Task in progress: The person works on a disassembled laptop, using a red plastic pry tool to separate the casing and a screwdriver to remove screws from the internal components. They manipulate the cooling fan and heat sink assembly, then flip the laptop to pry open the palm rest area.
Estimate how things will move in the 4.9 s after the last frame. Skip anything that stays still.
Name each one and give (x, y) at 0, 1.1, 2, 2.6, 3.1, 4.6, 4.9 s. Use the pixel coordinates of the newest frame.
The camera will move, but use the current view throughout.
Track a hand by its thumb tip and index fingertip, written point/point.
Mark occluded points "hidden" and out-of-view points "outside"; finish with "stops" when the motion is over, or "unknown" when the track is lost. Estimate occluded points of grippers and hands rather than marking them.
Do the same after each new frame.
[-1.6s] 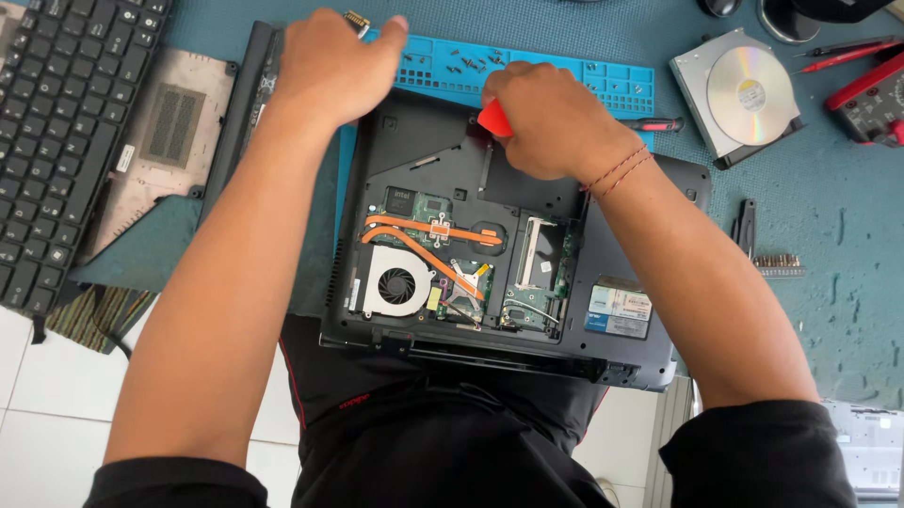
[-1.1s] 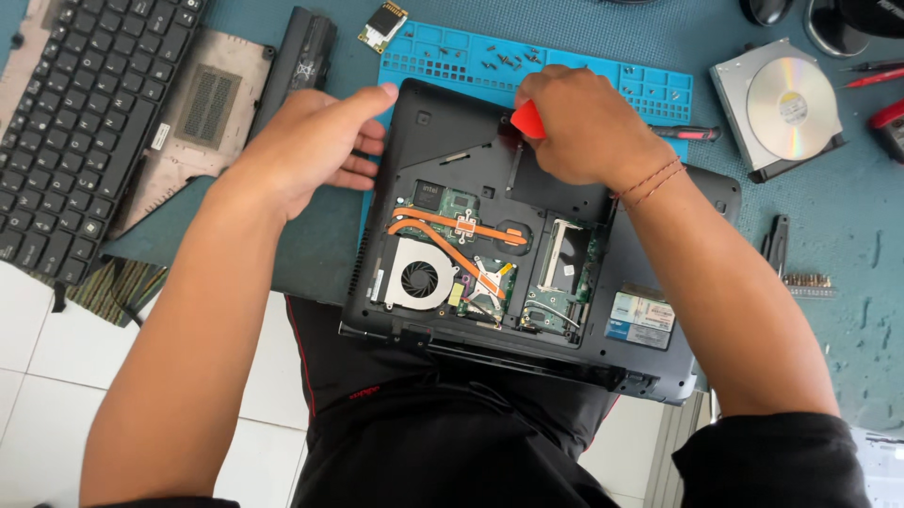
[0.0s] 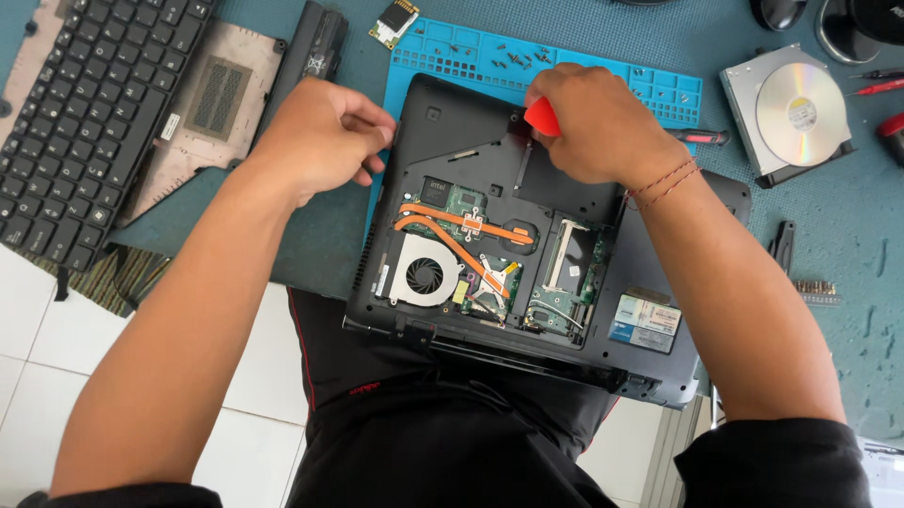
red plastic pry tool: (542, 117) (745, 250) (772, 288) (781, 343) (747, 331) stops
left hand: (379, 134)/(394, 139) (400, 315)/(366, 231) (425, 352)/(384, 252) (430, 349)/(393, 250) (438, 349)/(398, 255) (427, 340)/(386, 270) (427, 336)/(390, 262)
right hand: (560, 137)/(537, 111) (699, 263)/(729, 199) (741, 269)/(787, 290) (766, 323)/(775, 321) (722, 303)/(760, 299) (438, 337)/(437, 303) (433, 333)/(435, 302)

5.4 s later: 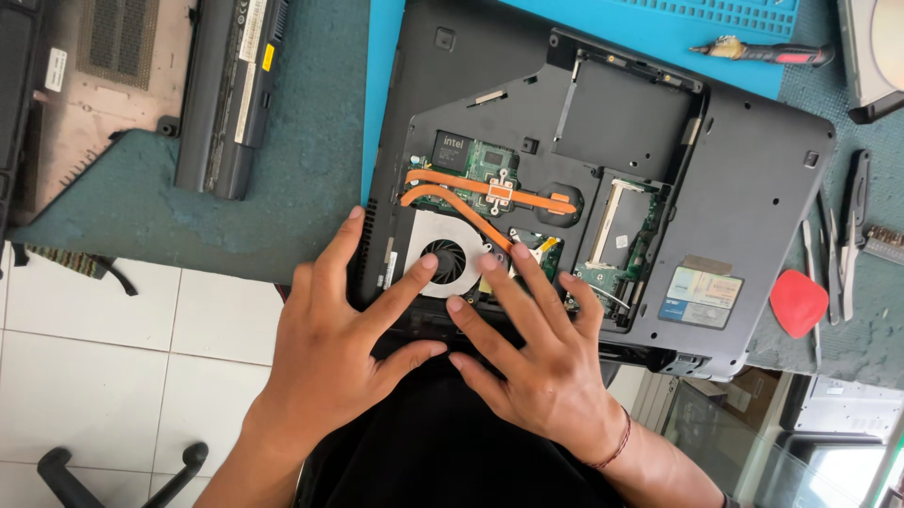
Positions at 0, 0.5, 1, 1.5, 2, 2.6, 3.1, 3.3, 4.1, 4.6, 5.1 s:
left hand: (444, 341)/(430, 261) (444, 343)/(433, 262) (445, 342)/(420, 247) (442, 343)/(410, 232) (442, 346)/(412, 240) (442, 355)/(413, 217) (441, 356)/(417, 220) (440, 354)/(419, 222) (422, 358)/(408, 200) (655, 435)/(676, 399) (672, 431)/(691, 388)
right hand: (449, 349)/(453, 304) (451, 348)/(453, 303) (450, 356)/(452, 306) (450, 352)/(452, 307) (444, 324)/(464, 282) (445, 208)/(450, 188) (463, 202)/(470, 194) (461, 203)/(473, 200) (666, 325)/(671, 317) (796, 376)/(796, 371) (758, 364)/(754, 354)

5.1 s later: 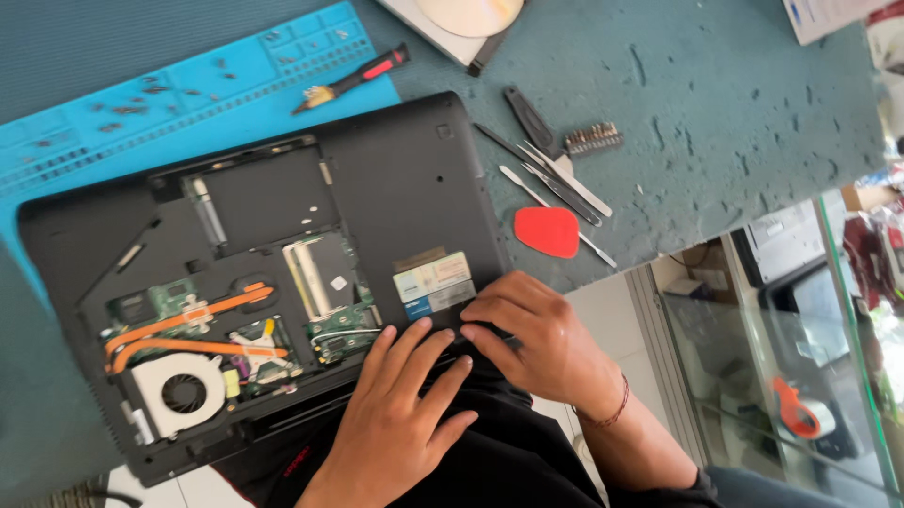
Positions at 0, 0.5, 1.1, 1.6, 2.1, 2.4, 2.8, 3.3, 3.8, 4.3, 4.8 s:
black and red screwdriver: (353, 79) (353, 79) (350, 84) (153, 326) (152, 310) (158, 345) (137, 348) (160, 336) (181, 330) (2, 355) outside
left hand: (476, 408)/(467, 363) (450, 423)/(440, 389) (199, 455)/(193, 436) (118, 456)/(96, 390) (166, 420)/(98, 377) (165, 426)/(113, 384) (176, 425)/(118, 385) (173, 426)/(119, 381) (180, 418)/(120, 385) (181, 421)/(137, 386) (179, 422)/(128, 387)
right hand: (467, 325)/(465, 318) (419, 284)/(424, 267) (384, 87)/(357, 68) (187, 317)/(173, 296) (181, 327)/(175, 267) (188, 343)/(163, 339) (149, 358)/(133, 326) (168, 355)/(171, 317) (192, 351)/(190, 314) (12, 391)/(12, 338) outside

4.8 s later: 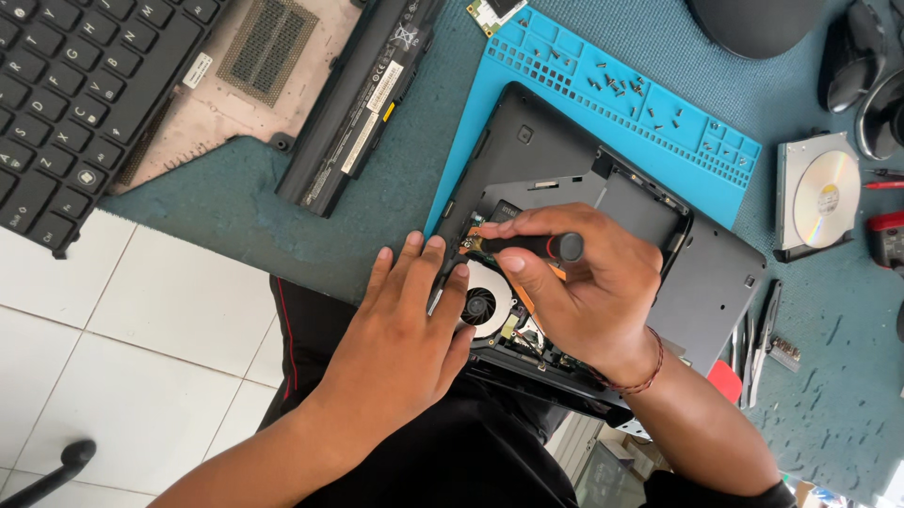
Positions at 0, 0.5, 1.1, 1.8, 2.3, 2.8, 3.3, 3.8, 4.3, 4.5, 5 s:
black and red screwdriver: (523, 246) (505, 259) (515, 264) (494, 254) (480, 242) (483, 242) (505, 261) (521, 247) (516, 251) (501, 251) (475, 257)
right hand: (501, 253)/(520, 230) (468, 275)/(502, 248) (482, 269)/(484, 245) (481, 275)/(510, 249) (467, 274)/(501, 271) (468, 274)/(514, 277) (499, 269)/(471, 272) (519, 259)/(522, 237) (508, 251)/(528, 251) (500, 256)/(518, 255) (462, 275)/(492, 262)

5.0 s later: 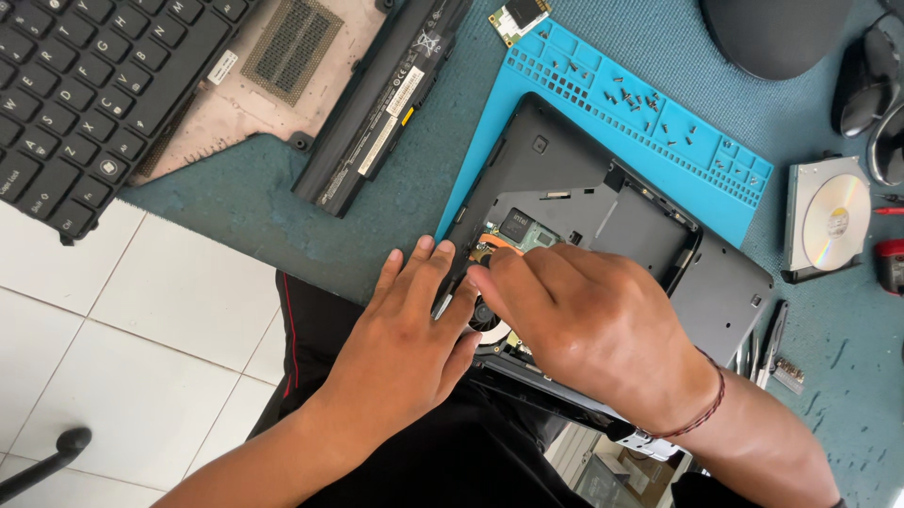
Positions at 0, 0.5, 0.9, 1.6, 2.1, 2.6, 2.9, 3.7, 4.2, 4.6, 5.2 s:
black and red screwdriver: (487, 261) (540, 257) (533, 252) (526, 260) (549, 260) (537, 258) (546, 255) (598, 331) (591, 358) (599, 367) (603, 381)
left hand: (475, 331)/(468, 286) (477, 330)/(472, 283) (473, 330)/(471, 283) (474, 329)/(471, 280) (475, 330)/(472, 280) (476, 332)/(472, 281) (476, 331)/(470, 281) (529, 358)/(527, 341) (532, 366)/(531, 360) (528, 367)/(536, 352) (535, 384)/(539, 356)
right hand: (473, 278)/(504, 267) (506, 261)/(502, 254) (502, 262)/(493, 261) (484, 288)/(488, 258) (548, 268)/(546, 246) (524, 271)/(525, 247) (536, 262)/(540, 241) (622, 320)/(630, 316) (607, 345)/(614, 351) (615, 356)/(625, 365) (620, 367)/(634, 386)

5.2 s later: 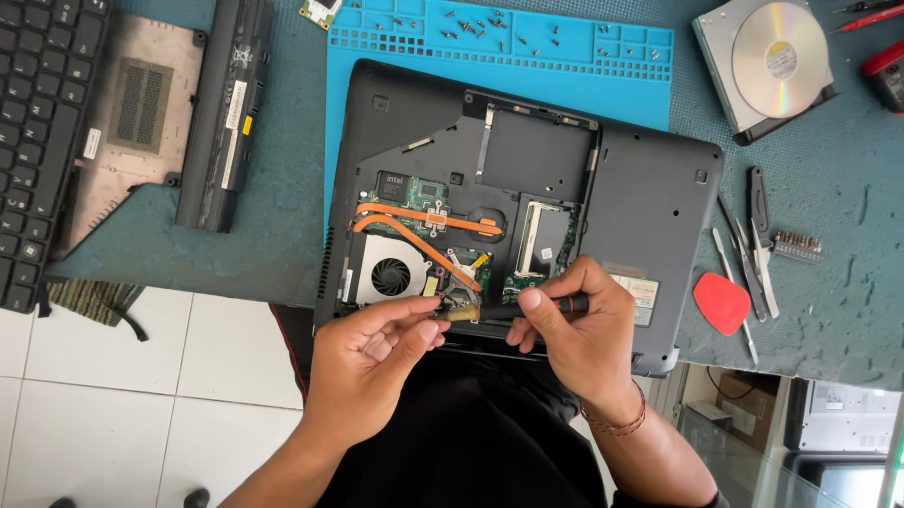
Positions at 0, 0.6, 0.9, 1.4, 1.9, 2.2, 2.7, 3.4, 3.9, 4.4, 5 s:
black and red screwdriver: (514, 310) (496, 332) (493, 329) (483, 308) (462, 313) (468, 311) (466, 317) (492, 323) (613, 221) (457, 114) outside
left hand: (434, 330)/(438, 305) (415, 327)/(421, 315) (416, 324)/(423, 314) (412, 318)/(417, 310) (379, 315)/(362, 295) (398, 324)/(383, 303) (423, 326)/(412, 320) (459, 336)/(453, 335) (382, 287)/(365, 248) (364, 300)/(359, 242) (335, 278)/(334, 244)
right hand: (524, 291)/(551, 306) (495, 340)/(506, 321) (497, 337)/(498, 322) (474, 319)/(469, 308) (457, 321)/(453, 323) (466, 317)/(455, 320) (438, 325)/(443, 316) (465, 334)/(475, 346) (588, 221)/(594, 224) (449, 124)/(444, 119) outside

